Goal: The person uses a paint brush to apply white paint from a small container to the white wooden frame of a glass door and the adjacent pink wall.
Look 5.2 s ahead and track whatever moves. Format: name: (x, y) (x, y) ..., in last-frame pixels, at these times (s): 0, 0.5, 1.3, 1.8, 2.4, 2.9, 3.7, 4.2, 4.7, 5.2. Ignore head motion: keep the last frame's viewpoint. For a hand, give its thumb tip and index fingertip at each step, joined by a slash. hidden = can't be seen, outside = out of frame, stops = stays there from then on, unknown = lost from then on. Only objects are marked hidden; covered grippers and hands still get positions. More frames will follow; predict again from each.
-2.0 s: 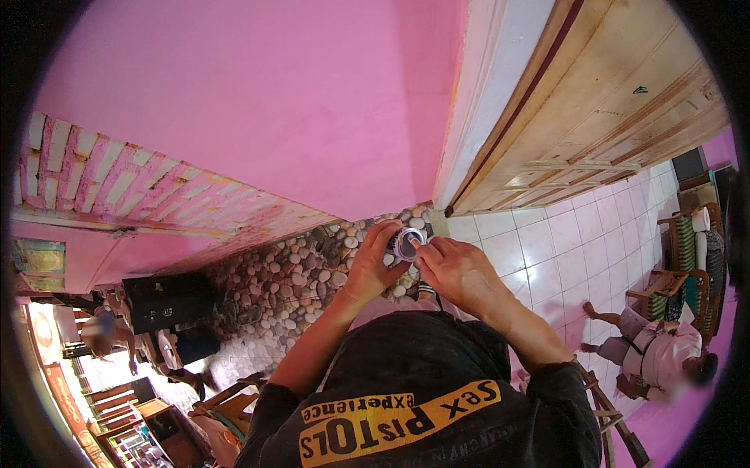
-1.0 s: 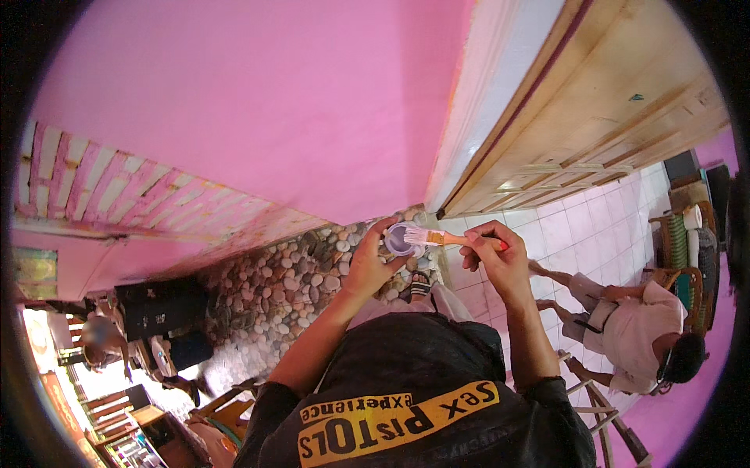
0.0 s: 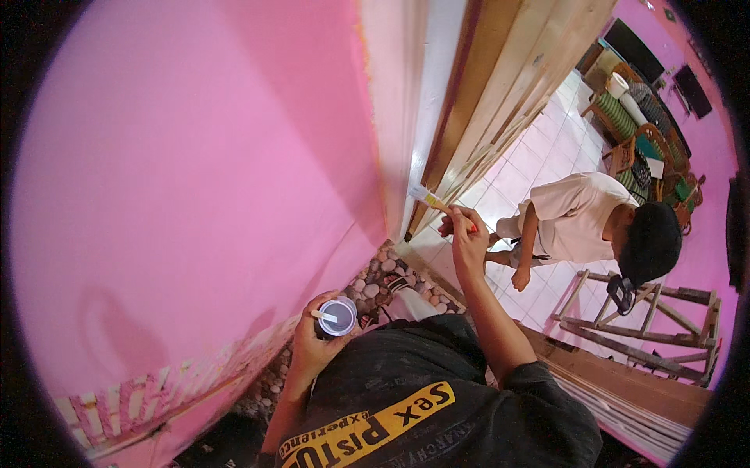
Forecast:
small paint can: (335, 318) (333, 290) (330, 290) (351, 269) (352, 282) (354, 296) (357, 310) (389, 292) (382, 292) (374, 304)
paint brush with wooden handle: (442, 207) (444, 210) (440, 193) (448, 236) (429, 276) (369, 285) (401, 289) (418, 291) (453, 221) (443, 198)
flat wooden stirring stick: (323, 316) (318, 286) (317, 287) (339, 264) (356, 268) (371, 271) hidden hidden (371, 290) (363, 301)
left hand: (356, 330)/(330, 296) (352, 311)/(333, 264) (347, 312)/(332, 263) (363, 295)/(347, 244) (357, 309)/(359, 250) (355, 321)/(364, 267) (366, 332)/(364, 287) (401, 314)/(387, 272) (402, 304)/(378, 276) (392, 311)/(368, 286)
right hand: (455, 208)/(448, 208) (454, 207)/(447, 210) (451, 185)/(447, 194) (476, 239)/(473, 231) (470, 291)/(455, 269) (405, 308)/(390, 285) (375, 340)/(373, 327) (432, 285)/(433, 279) (467, 213)/(460, 219) (454, 199)/(446, 199)

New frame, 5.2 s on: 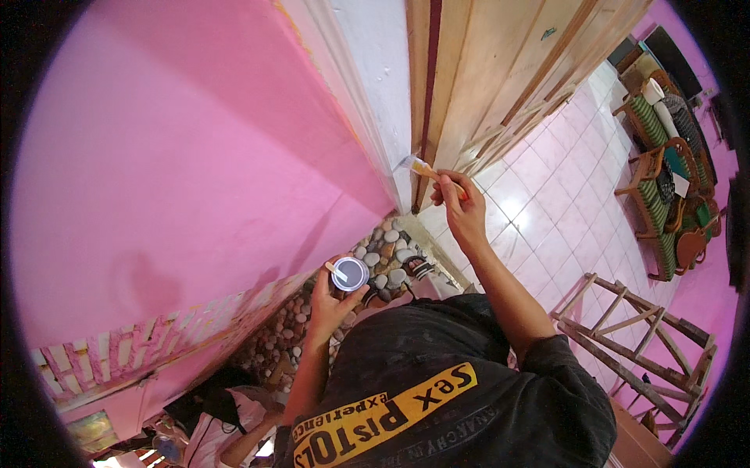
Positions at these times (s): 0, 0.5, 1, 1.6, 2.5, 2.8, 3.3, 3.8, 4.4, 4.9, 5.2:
small paint can: (348, 276) (348, 283) (357, 282) (351, 281) (258, 297) (225, 317) (197, 349) (192, 369) (197, 357) (218, 324) (229, 333)
paint brush with wooden handle: (432, 175) (433, 178) (427, 164) (420, 157) (329, 237) (295, 252) (257, 287) (248, 309) (253, 303) (210, 320) (194, 347)
flat wooden stirring stick: (337, 273) (337, 279) (346, 277) hidden hidden hidden hidden hidden (197, 367) hidden hidden
left hand: (365, 287)/(345, 258) (367, 295)/(346, 266) (376, 296)/(355, 265) (371, 292)/(350, 264) (285, 301)/(227, 282) (251, 310)/(192, 311) (209, 335)/(174, 351) (207, 348)/(170, 377) (213, 343)/(176, 356) (236, 328)/(200, 316) (245, 337)/(210, 321)
right hand: (444, 179)/(438, 177) (444, 184)/(440, 183) (437, 182)/(431, 164) (440, 183)/(431, 163) (346, 230)/(348, 219) (311, 244)/(310, 238) (264, 275)/(257, 276) (252, 298)/(246, 300) (256, 292)/(253, 294) (218, 326)/(211, 312) (204, 348)/(189, 347)

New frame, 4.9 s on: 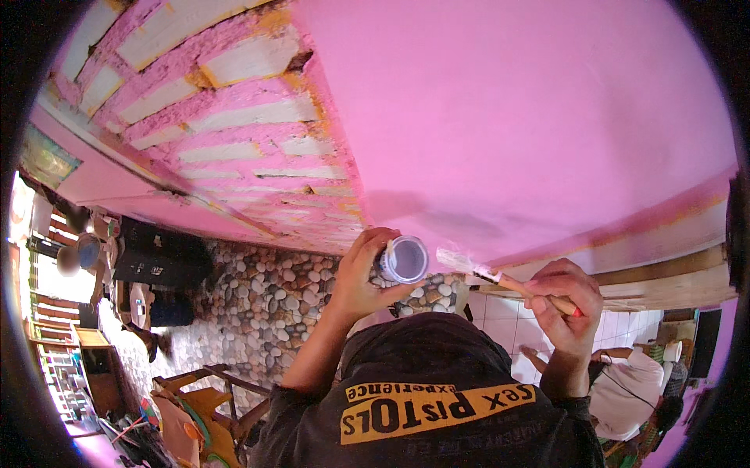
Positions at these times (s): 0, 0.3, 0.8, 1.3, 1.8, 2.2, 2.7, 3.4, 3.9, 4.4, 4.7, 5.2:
small paint can: (403, 260) (394, 274) (371, 306) (374, 320) (390, 320) (403, 324) (410, 313) (483, 297) (495, 291) (462, 287) (465, 288) (470, 292)
paint brush with wooden handle: (506, 281) (450, 282) (387, 324) (388, 329) (407, 324) (422, 331) (455, 326) (549, 314) (555, 316) (603, 295) (625, 280) (645, 278)
flat wooden stirring stick: hidden hidden hidden hidden hidden hidden hidden (492, 293) (505, 279) (469, 275) (471, 276) (478, 281)
left hand: (416, 279)/(394, 236) (407, 292)/(388, 247) (391, 318)/(357, 285) (394, 329)/(357, 307) (410, 331)/(376, 305) (421, 336)/(393, 305) (430, 324)/(412, 293) (492, 314)/(490, 276) (502, 311)/(502, 271) (473, 304)/(466, 269) (475, 306)/(467, 271) (476, 313)/(473, 277)
right hand: (530, 297)/(531, 281) (470, 295)/(462, 281) (392, 327)/(388, 319) (383, 323)/(391, 317) (404, 320)/(407, 315) (423, 324)/(426, 321) (464, 330)/(467, 319) (564, 322)/(559, 314) (576, 318)/(567, 316) (605, 306)/(609, 300) (618, 296)/(625, 288) (644, 297)/(649, 288)

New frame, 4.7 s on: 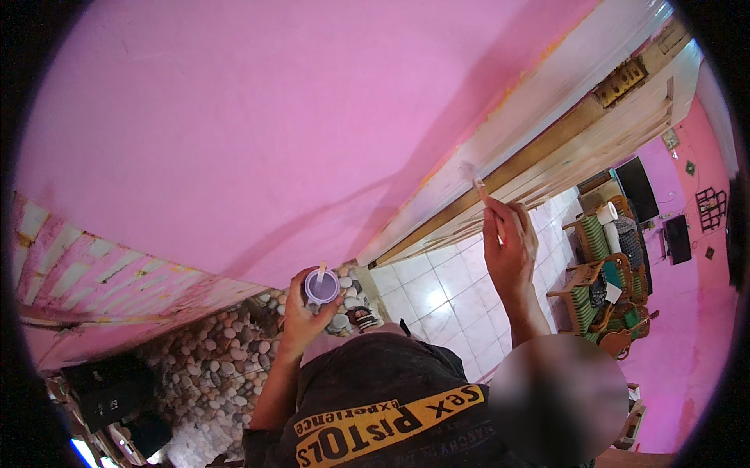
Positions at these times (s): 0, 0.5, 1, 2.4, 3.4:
small paint can: (321, 287) (329, 287) (325, 295) outside outside
paint brush with wooden handle: (484, 194) (504, 182) (491, 195) (249, 459) outside
flat wooden stirring stick: (321, 273) (331, 273) (329, 281) (260, 467) outside
left hand: (341, 299)/(315, 269) (346, 303)/(325, 272) (341, 312)/(323, 278) outside outside
right hand: (485, 214)/(488, 204) (515, 202)/(516, 189) (498, 227)/(501, 210) outside/(258, 465) outside

